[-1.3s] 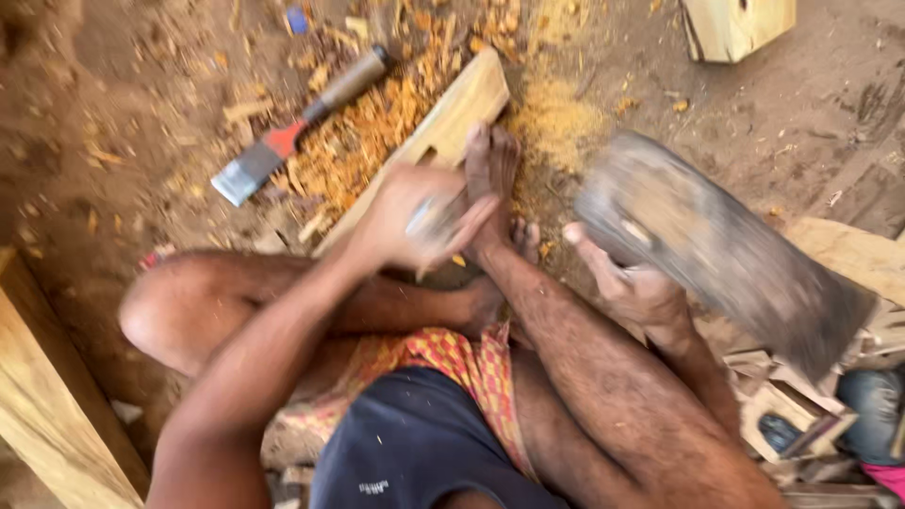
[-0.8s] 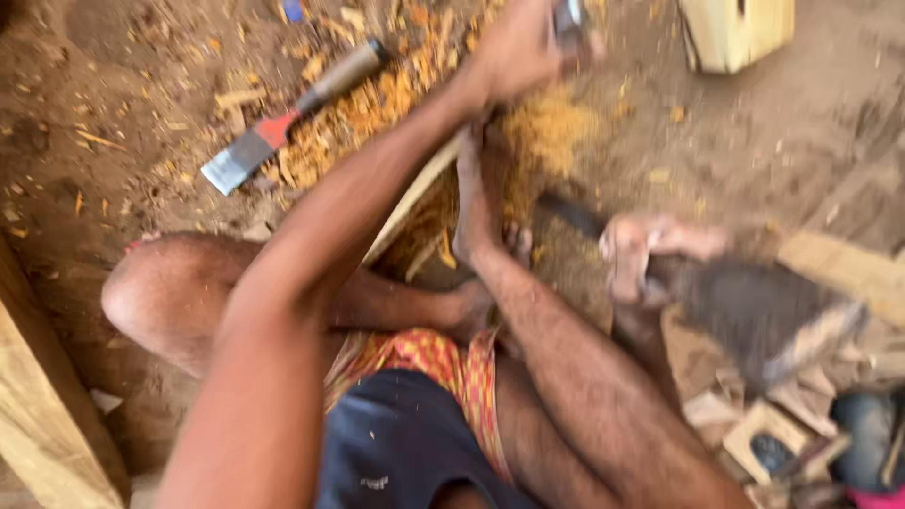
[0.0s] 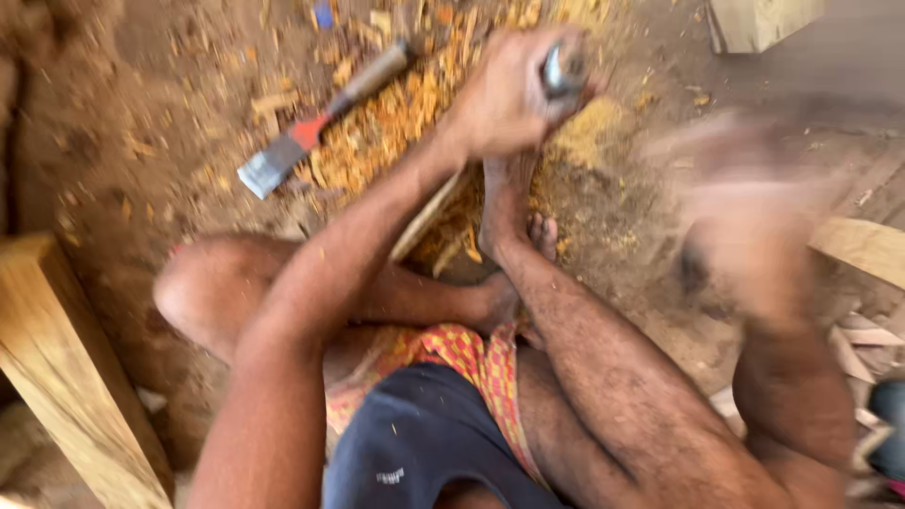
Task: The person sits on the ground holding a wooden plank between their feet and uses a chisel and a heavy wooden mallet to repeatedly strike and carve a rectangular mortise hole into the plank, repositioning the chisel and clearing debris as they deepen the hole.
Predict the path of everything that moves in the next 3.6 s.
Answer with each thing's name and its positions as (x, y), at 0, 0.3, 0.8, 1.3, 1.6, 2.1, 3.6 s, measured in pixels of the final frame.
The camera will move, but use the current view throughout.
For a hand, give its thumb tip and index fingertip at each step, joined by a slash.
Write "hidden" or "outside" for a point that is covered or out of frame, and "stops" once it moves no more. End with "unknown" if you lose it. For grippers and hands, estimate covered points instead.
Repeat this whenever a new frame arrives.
chisel with metal-capped handle: (561, 73) (510, 130) (456, 168) (575, 38) (538, 80) (560, 76) (505, 78)
heavy dark wooden mallet: (792, 127) (836, 260) (616, 109) (753, 291) (770, 300) (819, 262) (647, 276)
left hand: (593, 93)/(577, 66) (555, 149)/(521, 144) (515, 164)/(493, 158) (593, 60)/(587, 41) (593, 104)/(557, 89) (604, 99)/(564, 93) (558, 83)/(537, 73)
right hand: (568, 171)/(592, 142) (492, 187)/(508, 155) (560, 180)/(577, 149) (460, 165)/(473, 151) (460, 171)/(473, 152) (472, 182)/(487, 155) (483, 140)/(481, 134)

